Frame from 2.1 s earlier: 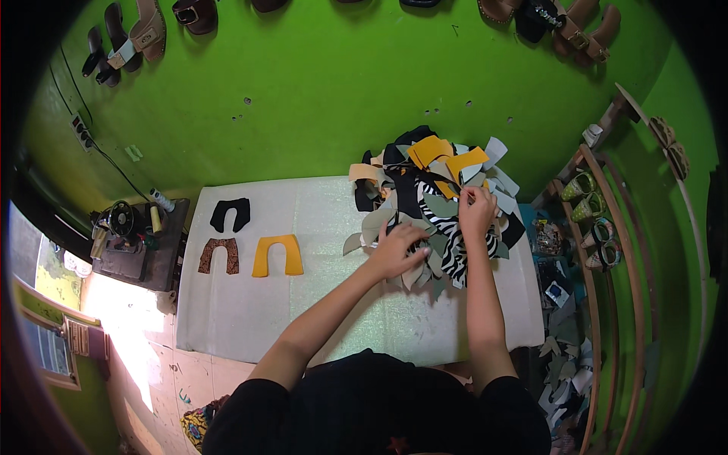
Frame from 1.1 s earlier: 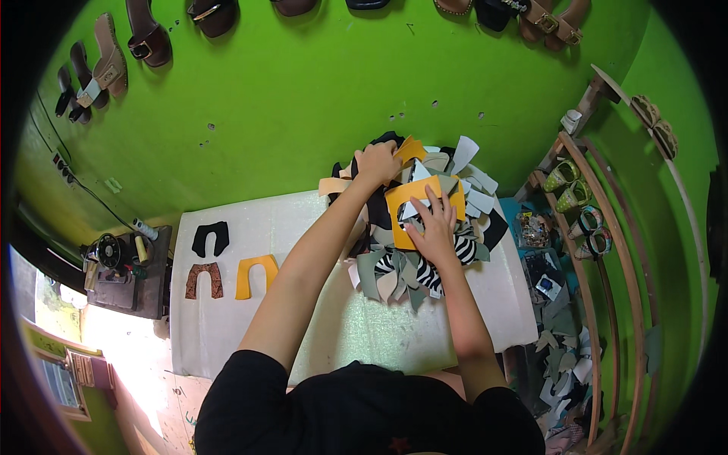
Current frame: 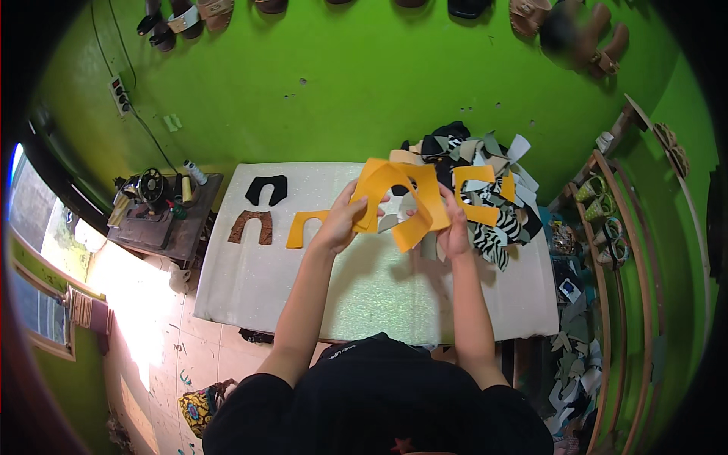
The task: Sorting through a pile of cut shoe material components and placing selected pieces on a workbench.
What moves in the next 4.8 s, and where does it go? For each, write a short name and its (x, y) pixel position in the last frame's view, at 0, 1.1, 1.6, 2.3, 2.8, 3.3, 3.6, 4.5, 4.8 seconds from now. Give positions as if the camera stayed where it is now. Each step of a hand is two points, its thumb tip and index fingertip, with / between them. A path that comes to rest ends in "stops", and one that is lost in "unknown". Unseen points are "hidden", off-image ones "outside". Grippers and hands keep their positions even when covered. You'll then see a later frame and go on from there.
bunch of yellow U-shaped pieces: (399, 198) (292, 245) (296, 254) (302, 253) (314, 239) (320, 229) stops
left hand: (365, 198)/(371, 179) (266, 258)/(272, 240) (284, 241)/(288, 242) (287, 236)/(294, 242) (301, 247)/(308, 243) (304, 234)/(307, 228) (302, 238)/(304, 227) (318, 244)/(315, 221) (316, 235)/(316, 218)
right hand: (458, 210)/(431, 185) (313, 247)/(316, 252) (309, 249)/(316, 244) (322, 248)/(324, 245) (330, 236)/(339, 232) (338, 235)/(345, 225) (343, 236)/(349, 224) (327, 240)/(334, 217) (325, 236)/(333, 214)

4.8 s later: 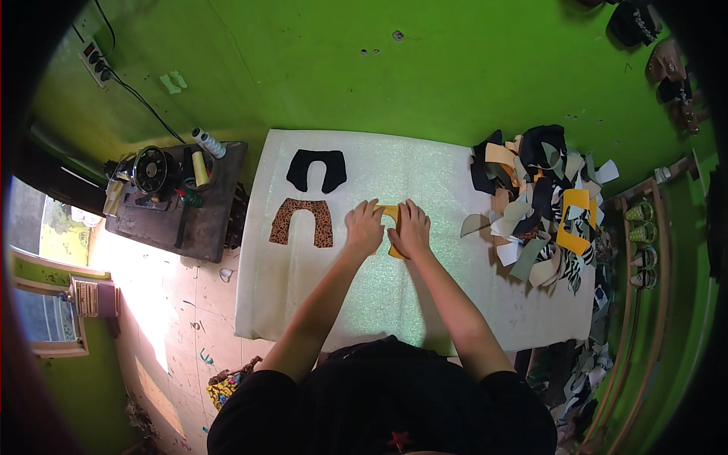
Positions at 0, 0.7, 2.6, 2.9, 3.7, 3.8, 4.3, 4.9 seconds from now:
yellow U-shaped piece: (593, 213) (593, 213) (593, 213) (593, 213) (588, 210) (585, 205) (577, 197) (614, 190)
left hand: (381, 228)/(381, 207) (381, 216)/(383, 205) (371, 236)/(362, 215) (407, 266)/(409, 251) (549, 220)/(536, 212) (551, 222)/(539, 219) (560, 216)/(555, 218) (549, 206)/(545, 196)
right hand: (393, 230)/(403, 204) (396, 215)/(396, 210) (426, 236)/(424, 227) (466, 265)/(463, 262) (585, 222)/(592, 217) (583, 213)/(590, 210) (576, 197)/(579, 195) (618, 189)/(621, 195)

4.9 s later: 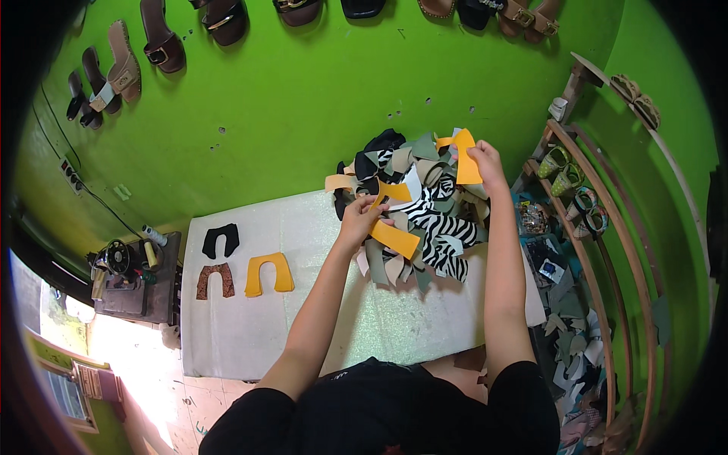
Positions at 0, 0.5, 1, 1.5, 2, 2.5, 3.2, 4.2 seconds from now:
yellow U-shaped piece: (390, 218) (364, 213) (346, 249) (318, 265) (274, 269) (256, 274) (270, 270) (269, 270)
yellow U-shaped piece: (463, 154) (416, 155) (360, 231) (323, 261) (280, 264) (260, 272) (272, 269) (271, 269)
left hand: (380, 205)/(380, 197) (350, 198)/(360, 197) (328, 212)/(352, 210) (307, 257)/(324, 238) (264, 271)/(272, 267) (240, 261)/(250, 266) (257, 280)/(258, 275) (267, 276)/(260, 260)
right hand: (468, 149)/(474, 152) (440, 148)/(437, 126) (370, 213)/(375, 209) (340, 244)/(352, 240) (289, 250)/(289, 231) (276, 265)/(280, 264) (292, 266)/(298, 266) (283, 269)/(291, 253)

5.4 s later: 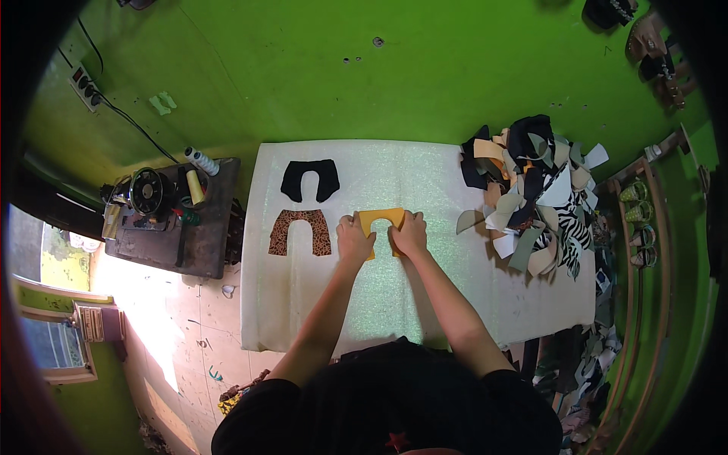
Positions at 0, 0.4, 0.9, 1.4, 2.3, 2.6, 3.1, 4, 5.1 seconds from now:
zebra-striped piece: (571, 224) (571, 224) (571, 224) (571, 224) (571, 224) (571, 224) (571, 224) (563, 211) (614, 187)
pale blue-grey piece: (556, 190) (556, 190) (556, 190) (556, 190) (556, 190) (556, 190) (556, 190) (549, 185) (516, 194)
left hand: (374, 235)/(355, 213) (373, 226)/(371, 207) (370, 224)/(370, 211) (370, 245)/(349, 225) (409, 262)/(396, 237) (460, 259)/(459, 237) (519, 242)/(523, 234) (538, 208)/(537, 184) (500, 193)/(498, 185)
right hand: (393, 229)/(406, 218) (389, 221)/(390, 206) (390, 218)/(390, 213) (401, 232)/(416, 220) (450, 259)/(454, 248) (511, 254)/(513, 246) (578, 225)/(580, 219) (559, 199)/(568, 192) (623, 201)/(626, 194)

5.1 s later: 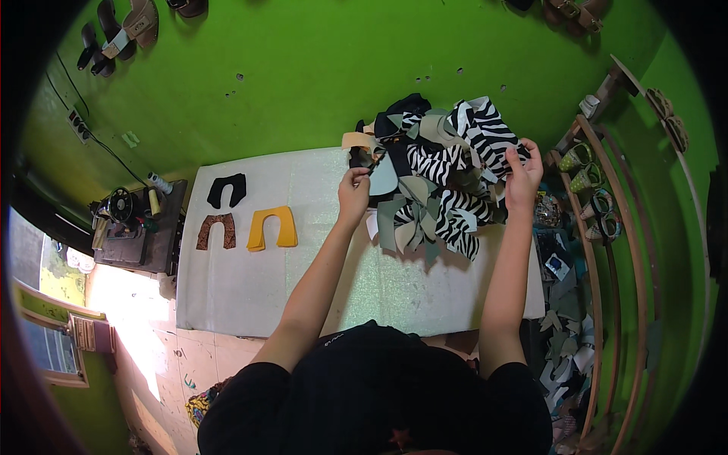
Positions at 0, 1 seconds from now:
zebra-striped piece: (483, 134) (436, 173)
left hand: (366, 176)/(366, 171) (416, 163)/(416, 166)
right hand: (508, 148)/(515, 141) (440, 190)/(450, 187)

